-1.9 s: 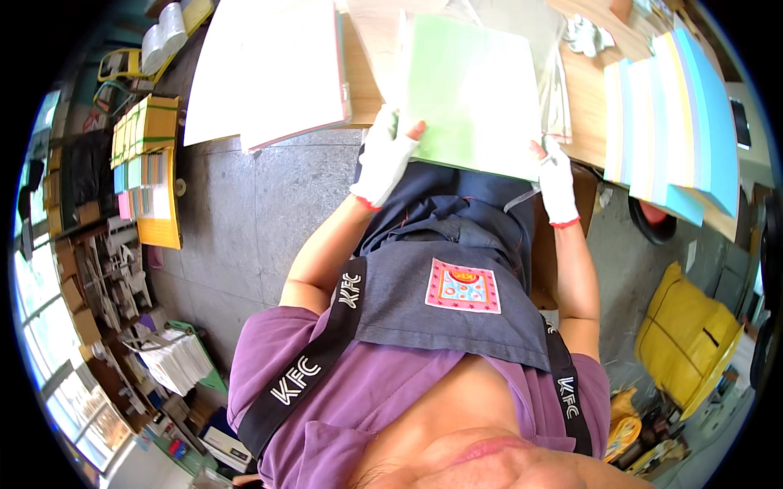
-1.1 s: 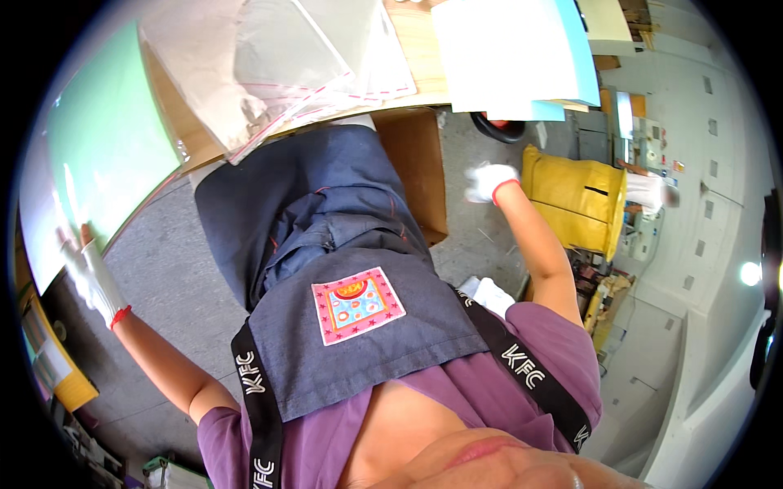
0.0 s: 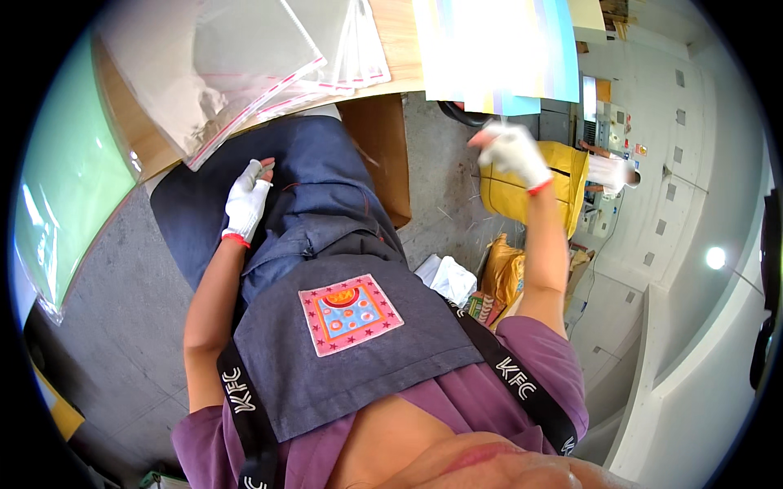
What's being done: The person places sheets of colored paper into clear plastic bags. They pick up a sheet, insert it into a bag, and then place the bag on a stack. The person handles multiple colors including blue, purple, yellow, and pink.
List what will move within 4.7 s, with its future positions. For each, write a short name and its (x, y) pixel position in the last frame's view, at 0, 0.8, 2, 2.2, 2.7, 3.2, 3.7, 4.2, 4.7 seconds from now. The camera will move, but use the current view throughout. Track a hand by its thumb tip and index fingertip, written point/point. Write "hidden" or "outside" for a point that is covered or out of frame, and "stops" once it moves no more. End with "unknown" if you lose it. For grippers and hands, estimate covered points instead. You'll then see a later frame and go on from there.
blue paper sheaf: (564, 49) (563, 51) (564, 50) (568, 59) (584, 58) (585, 75) (574, 42) (368, 155) (329, 104)
clear plastic bag: (226, 67) (226, 67) (226, 67) (226, 67) (226, 67) (226, 67) (226, 67) outside (197, 13)
left hand: (266, 173)/(271, 162) (266, 171)/(273, 163) (266, 171)/(271, 162) (318, 159)/(323, 146) (585, 74)/(570, 96) (580, 63)/(574, 75) (240, 107)/(226, 77) (191, 89)/(188, 80) (175, 112)/(174, 96)
right hand: (487, 142)/(476, 144) (563, 96)/(572, 85) (571, 95)/(577, 100) (574, 93)/(579, 88) (570, 85)/(571, 84) (595, 100)/(574, 77) (598, 76)/(584, 61) (456, 134)/(429, 118) (400, 110)/(382, 103)

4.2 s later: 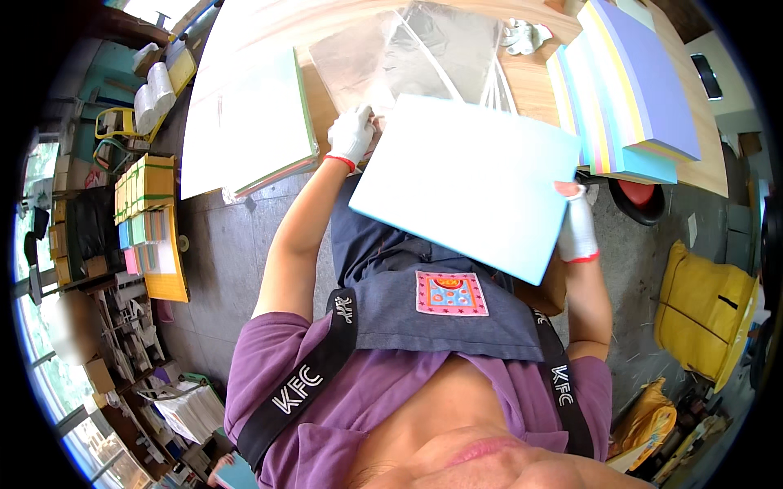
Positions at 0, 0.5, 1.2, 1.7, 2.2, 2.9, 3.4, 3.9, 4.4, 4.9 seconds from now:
blue paper sheaf: (465, 183) (455, 148) (436, 124) (436, 123) (431, 91) (426, 105) (426, 105) (426, 105) (425, 132) (365, 120)
clear plastic bag: (373, 64) (350, 74) (352, 78) (417, 99) (430, 102) (431, 116) (429, 122) (426, 121) (425, 133) (366, 120)
left hand: (369, 123)/(368, 117) (356, 134)/(356, 124) (391, 122)/(398, 120) (413, 183)/(420, 178) (414, 188)/(418, 192) (381, 188)/(389, 189) (365, 186)/(370, 171) (373, 191)/(386, 178) (369, 175)/(378, 178) (330, 157)/(327, 158)
right hand: (557, 181)/(540, 170) (522, 164)/(511, 159) (502, 152)/(488, 156) (478, 176)/(474, 170) (467, 160)/(460, 154) (395, 194)/(400, 188) (557, 267)/(562, 265) (480, 174)/(471, 167) (484, 166)/(484, 169) (436, 142)/(445, 150)

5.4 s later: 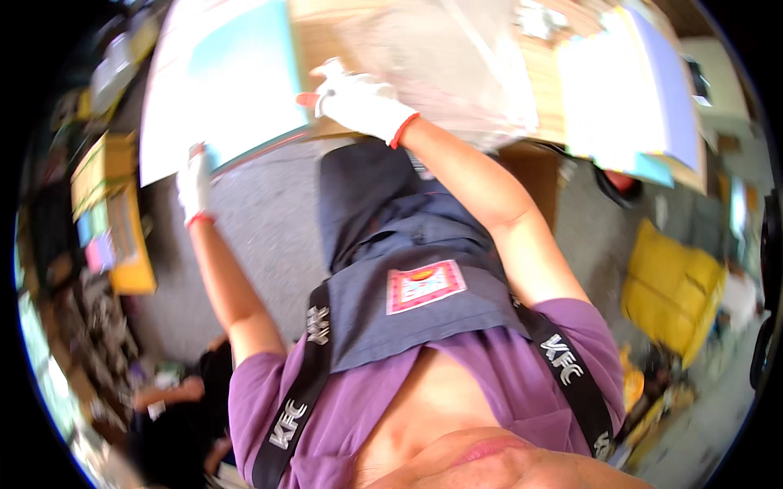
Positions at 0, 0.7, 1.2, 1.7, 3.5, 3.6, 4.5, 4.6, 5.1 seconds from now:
purple paper sheaf: (667, 88) (681, 118) (678, 117) (677, 116) (663, 90) (658, 100) (487, 118) (491, 111) (512, 108)
clear plastic bag: (428, 73) (428, 73) (428, 73) (428, 73) (440, 43) (440, 38) (412, 12) (413, 8) (443, 28)
left hand: (204, 147)/(202, 142) (385, 158)/(388, 136) (408, 179)/(415, 158) (413, 180)/(421, 160) (421, 99)/(419, 73) (413, 96)/(411, 74) (356, 78)/(359, 72) (359, 75)/(362, 68) (427, 96)/(400, 81)
right hand: (312, 98)/(334, 78) (671, 155)/(684, 149) (679, 155)/(686, 150) (681, 155)/(685, 152) (696, 158)/(692, 145) (694, 170)/(686, 152) (537, 150)/(520, 138) (537, 147)/(522, 135) (520, 156)/(508, 138)

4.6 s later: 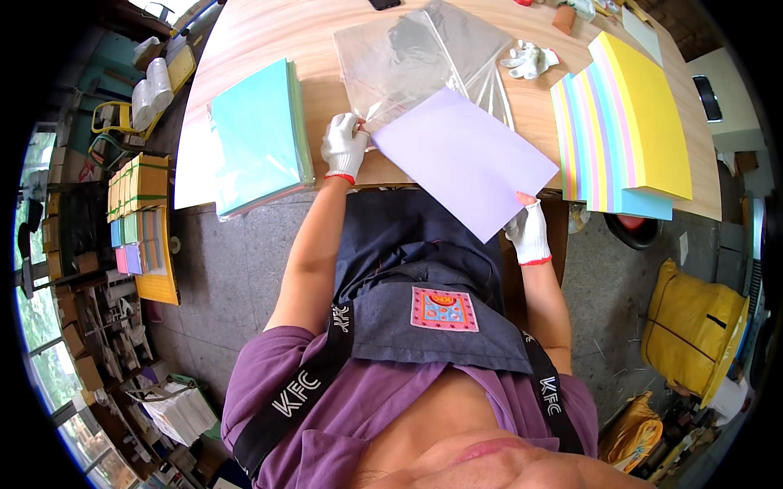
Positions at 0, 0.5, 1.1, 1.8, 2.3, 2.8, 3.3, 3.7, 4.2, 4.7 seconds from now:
purple paper sheaf: (465, 161) (485, 160) (456, 174) (414, 137) (414, 137) (414, 137) (414, 137) (415, 162) (407, 156) (244, 145)
clear plastic bag: (391, 68) (396, 87) (407, 117) (424, 137) (426, 147) (425, 156) (417, 150) (416, 161) (411, 153) (246, 145)
left hand: (359, 129)/(361, 123) (414, 149)/(393, 135) (432, 223)/(439, 223) (397, 216)/(401, 214) (373, 220)/(381, 221) (362, 216)/(362, 209) (369, 222)/(385, 211) (359, 204)/(367, 213) (365, 182)/(363, 188) (207, 186)/(207, 186)
right hand: (521, 192)/(509, 181) (500, 202)/(492, 185) (460, 220)/(459, 214) (433, 219)/(422, 213) (383, 224)/(386, 217) (563, 291)/(569, 295) (477, 196)/(461, 186) (474, 200)/(479, 204) (463, 182)/(469, 194) (296, 154)/(319, 150)

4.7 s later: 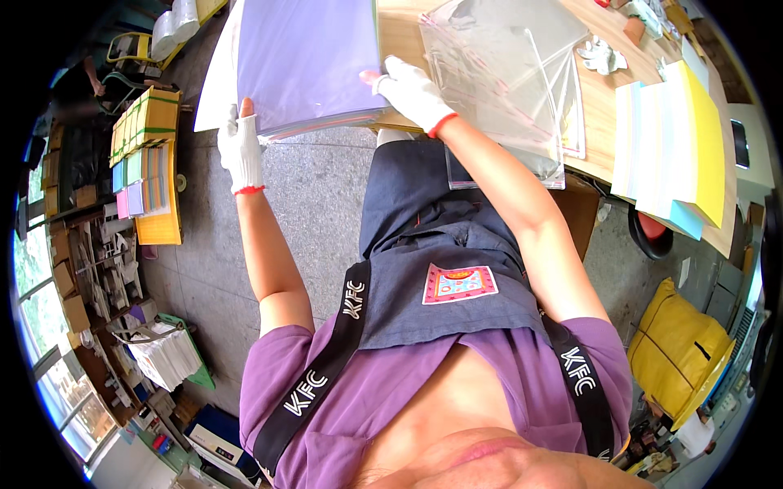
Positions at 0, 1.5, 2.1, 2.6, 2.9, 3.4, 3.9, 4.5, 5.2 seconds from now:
yellow paper sheaf: (702, 141) (711, 171) (711, 170) (711, 177) (711, 171) (709, 166) (708, 154) (704, 134) (546, 151)
left hand: (247, 102)/(244, 104) (482, 111)/(481, 91) (478, 122)/(479, 97) (499, 134)/(512, 107) (504, 143)/(515, 119) (686, 175)/(683, 190) (696, 159)/(693, 181) (500, 149)/(498, 118) (458, 47)/(494, 70)
right hand: (366, 81)/(388, 84) (698, 202)/(708, 205) (700, 203)/(709, 211) (690, 198)/(711, 195) (697, 204)/(711, 200) (696, 200)/(707, 196) (716, 225)/(691, 213) (721, 183)/(717, 174) (611, 214)/(598, 185)

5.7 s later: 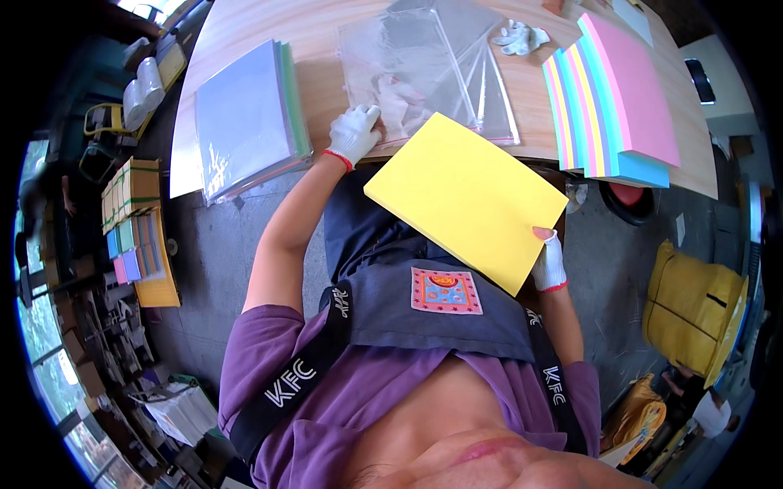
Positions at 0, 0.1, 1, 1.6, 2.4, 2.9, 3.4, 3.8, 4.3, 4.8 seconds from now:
yellow paper sheaf: (465, 199) (463, 198) (450, 123) (447, 132) (450, 133) (459, 161) (435, 167) (405, 179) (426, 130) (428, 157)
left hand: (380, 129)/(376, 117) (391, 128)/(389, 120) (384, 127)/(372, 109) (380, 135)/(363, 119) (382, 127)/(369, 112) (389, 150)/(374, 133) (357, 161)/(346, 137) (333, 131)/(339, 148) (308, 85)/(356, 88) (321, 108)/(365, 111)
right hand: (535, 228)/(520, 209) (533, 227)/(518, 207) (510, 145)/(517, 127) (502, 153)/(517, 121) (510, 156)/(507, 139) (527, 198)/(519, 181) (502, 195)/(502, 172) (484, 184)/(467, 175) (507, 181)/(474, 166) (530, 197)/(498, 171)

